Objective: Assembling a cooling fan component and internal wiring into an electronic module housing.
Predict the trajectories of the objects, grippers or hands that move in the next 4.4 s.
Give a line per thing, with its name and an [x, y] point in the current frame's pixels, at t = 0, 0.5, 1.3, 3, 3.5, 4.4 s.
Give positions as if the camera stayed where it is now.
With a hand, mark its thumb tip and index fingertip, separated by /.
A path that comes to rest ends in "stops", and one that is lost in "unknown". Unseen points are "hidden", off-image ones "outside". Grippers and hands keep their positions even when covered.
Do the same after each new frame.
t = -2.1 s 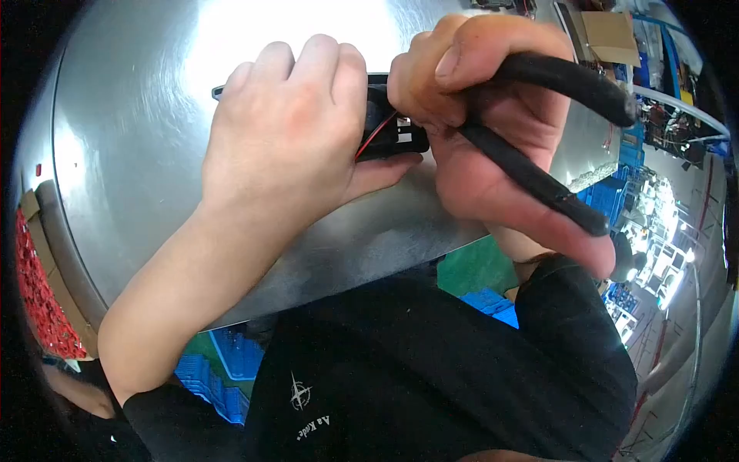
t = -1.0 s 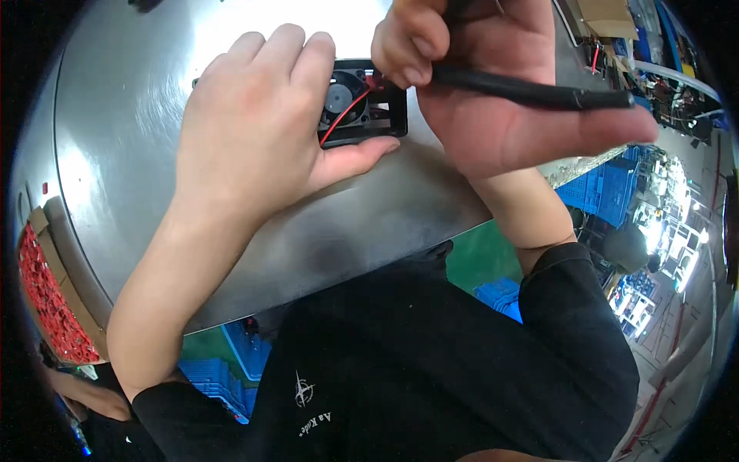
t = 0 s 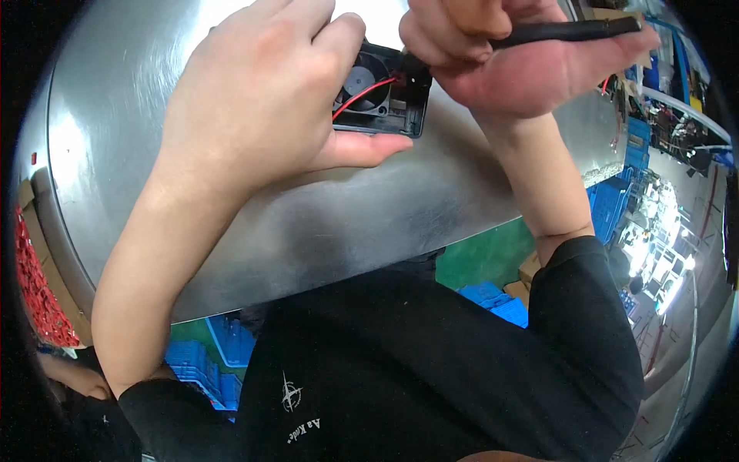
black dual-fan module housing: [323, 81] [330, 81] [321, 82] [324, 87] [316, 81] [361, 144]
black-handled cutting pliers: [497, 29] [506, 28] [521, 28] [515, 56] [499, 52] [359, 60]
left hand: [375, 134]/[356, 23] [367, 140]/[349, 30] [378, 135]/[351, 27] [380, 124]/[346, 25] [376, 120]/[339, 19] [201, 149]/[163, 151]

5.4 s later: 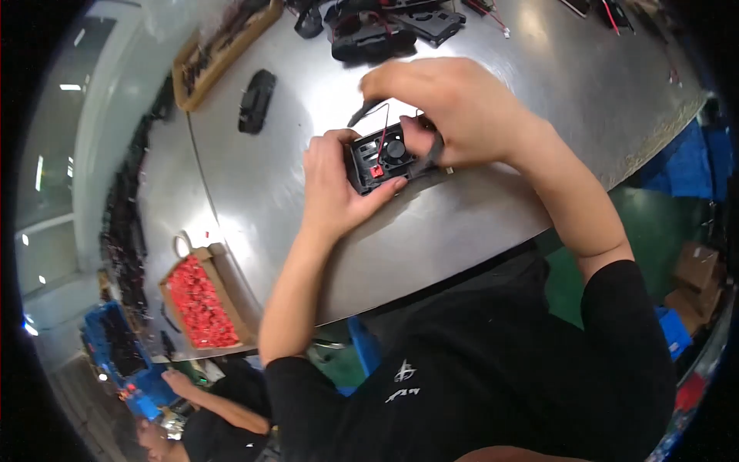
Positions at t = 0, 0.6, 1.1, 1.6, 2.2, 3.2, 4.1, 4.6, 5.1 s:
black dual-fan module housing: [396, 151] [401, 143] [380, 138] [376, 143] [374, 143] [362, 136] [356, 211] [363, 196] [374, 189]
black-handled cutting pliers: [402, 129] [429, 83] [368, 135] [378, 125] [360, 148] [378, 47] [399, 142] [398, 147] [408, 136]
left hand: [397, 177]/[352, 137] [403, 169]/[360, 124] [383, 163]/[347, 138] [385, 168]/[345, 147] [380, 160]/[356, 141] [364, 155]/[319, 99] [454, 226]/[432, 190] [394, 207]/[367, 160] [361, 186]/[378, 166]
right hand: [412, 123]/[385, 97] [472, 82]/[380, 10] [479, 102]/[316, 90] [469, 33]/[312, 92] [382, 58]/[295, 108] outside [397, 159]/[394, 147] [407, 163]/[398, 146] [412, 155]/[400, 145]

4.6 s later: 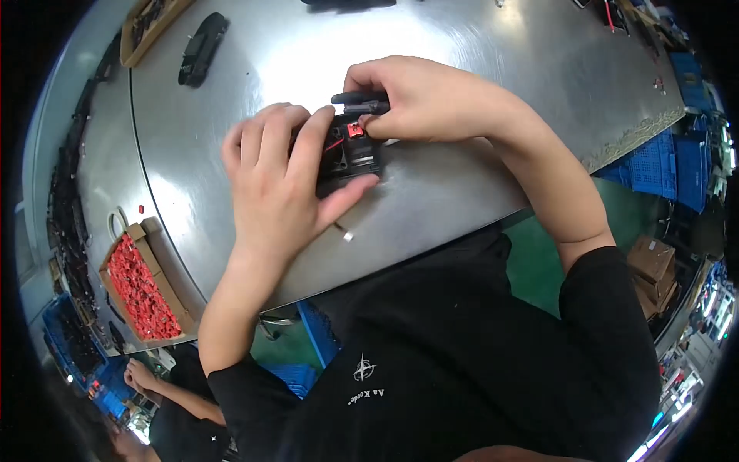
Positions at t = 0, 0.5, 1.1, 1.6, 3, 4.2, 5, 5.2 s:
black dual-fan module housing: [318, 159] [332, 151] [313, 137] [314, 136] [307, 128] [306, 138] [321, 138] [317, 141]
black-handled cutting pliers: [364, 104] [378, 92] [442, 27] [326, 85] [333, 60] [336, 58] [323, 53] [343, 58]
left hand: [355, 174]/[327, 116] [317, 147]/[341, 123] [347, 152]/[318, 94] [344, 145]/[311, 94] [333, 144]/[305, 89] [343, 149]/[296, 96] [357, 148]/[310, 98] [355, 146]/[308, 99]
right hand: [374, 123]/[363, 104] [381, 115]/[366, 102] outside outside/[263, 28] outside/[285, 88] outside/[287, 24] outside/[266, 45] outside/[260, 23]

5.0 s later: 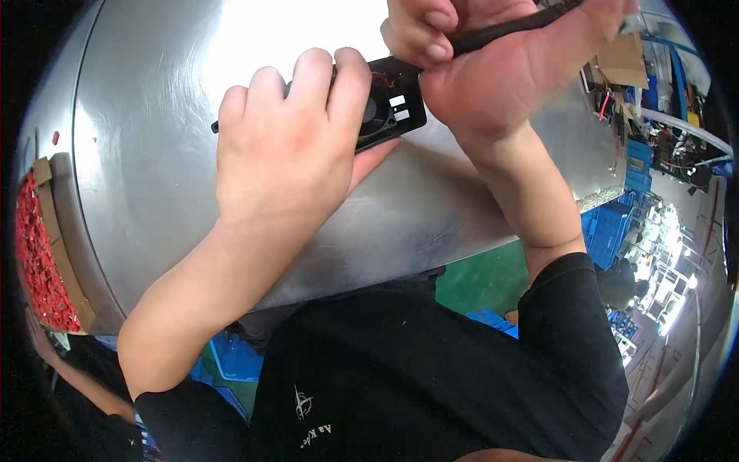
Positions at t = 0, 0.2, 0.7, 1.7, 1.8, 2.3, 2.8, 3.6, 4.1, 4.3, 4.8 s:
black dual-fan module housing: [329, 113] [322, 115] [327, 111] [329, 118] [333, 117] [331, 114] [330, 100] [336, 108] [315, 104] [322, 110] [329, 112]
black-handled cutting pliers: [468, 35] [466, 52] [454, 68] [456, 57] [466, 57] [449, 56] [473, 43] [521, 36] [499, 68] [520, 76] [468, 74]
left hand: [361, 141]/[347, 61] [360, 138]/[343, 60] [355, 140]/[345, 62] [356, 151]/[346, 65] [358, 150]/[350, 64] [356, 147]/[351, 67] [363, 154]/[334, 51] [358, 159]/[336, 84] [342, 146]/[324, 64] [348, 146]/[313, 76] [356, 146]/[318, 79]

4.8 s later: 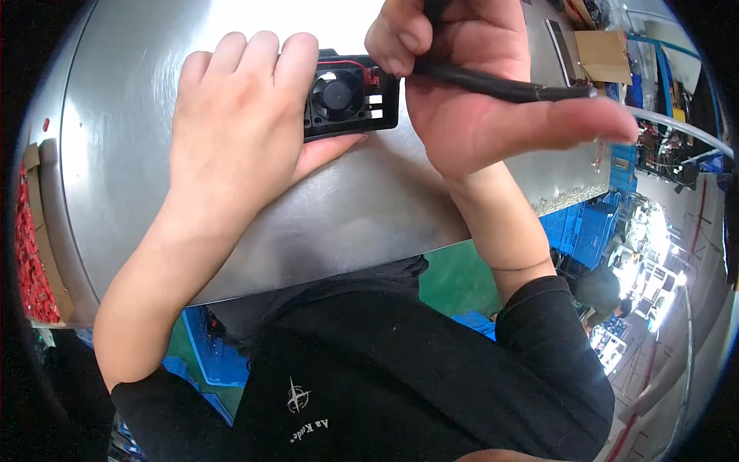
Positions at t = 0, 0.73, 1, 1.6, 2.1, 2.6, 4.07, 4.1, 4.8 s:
black dual-fan module housing: [305, 97] [301, 94] [301, 92] [301, 118] [297, 23] [386, 116] [356, 125] [356, 125] [371, 116]
black-handled cutting pliers: [439, 52] [440, 53] [439, 54] [515, 45] [348, 106] [460, 59] [321, 126] [318, 122] [451, 97]
left hand: [332, 132]/[295, 63] [331, 130]/[291, 65] [330, 128]/[290, 63] [310, 169]/[313, 50] [288, 68]/[234, 31] [358, 145]/[373, 65] [354, 147]/[332, 109] [355, 146]/[334, 105] [355, 141]/[313, 84]
right hand: [607, 138]/outside [598, 134]/outside [586, 142]/outside [409, 2]/outside [327, 107]/[320, 49] [684, 135]/outside [321, 95]/[309, 102] [333, 86]/[313, 107] [615, 119]/[472, 117]

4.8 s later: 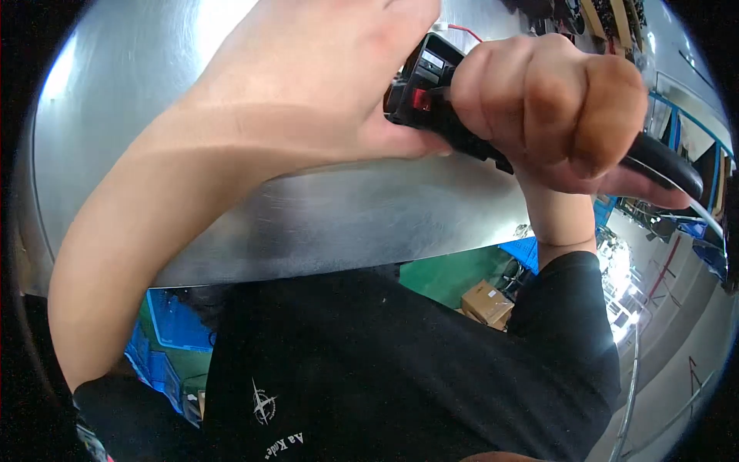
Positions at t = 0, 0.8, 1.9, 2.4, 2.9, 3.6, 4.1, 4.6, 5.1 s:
black dual-fan module housing: [460, 106] [465, 116] [449, 109] [458, 106] [442, 95] [165, 299] [128, 307] hidden hidden
black-handled cutting pliers: [566, 129] [579, 89] [548, 172] [571, 147] [567, 164] [472, 166] [470, 186] [190, 167] [133, 181]
left hand: [430, 127]/[398, 44] [448, 145]/[405, 46] [412, 132]/[431, 54] [410, 129]/[422, 60] [439, 132]/[412, 56] [175, 308]/[146, 307] [127, 298]/[119, 297] unknown

